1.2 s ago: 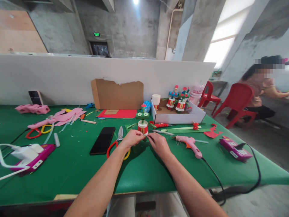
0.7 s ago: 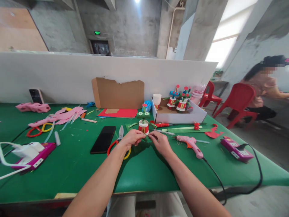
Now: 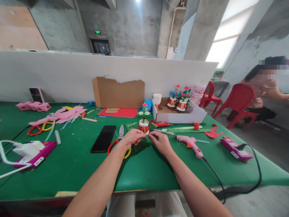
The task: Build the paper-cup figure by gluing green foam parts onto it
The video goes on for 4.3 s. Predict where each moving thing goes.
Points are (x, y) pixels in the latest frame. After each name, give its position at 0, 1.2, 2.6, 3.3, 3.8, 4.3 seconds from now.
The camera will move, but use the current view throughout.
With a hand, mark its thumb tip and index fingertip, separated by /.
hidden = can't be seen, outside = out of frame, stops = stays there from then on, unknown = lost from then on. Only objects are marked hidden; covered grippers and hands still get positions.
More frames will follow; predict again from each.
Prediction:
pink hot glue gun: (190, 142) (190, 143) (166, 139) stops
right hand: (149, 135)/(148, 138) (192, 148)/(195, 150) (166, 146)/(165, 141) (166, 146)/(165, 142) (166, 145)/(164, 140) (166, 146)/(165, 140)

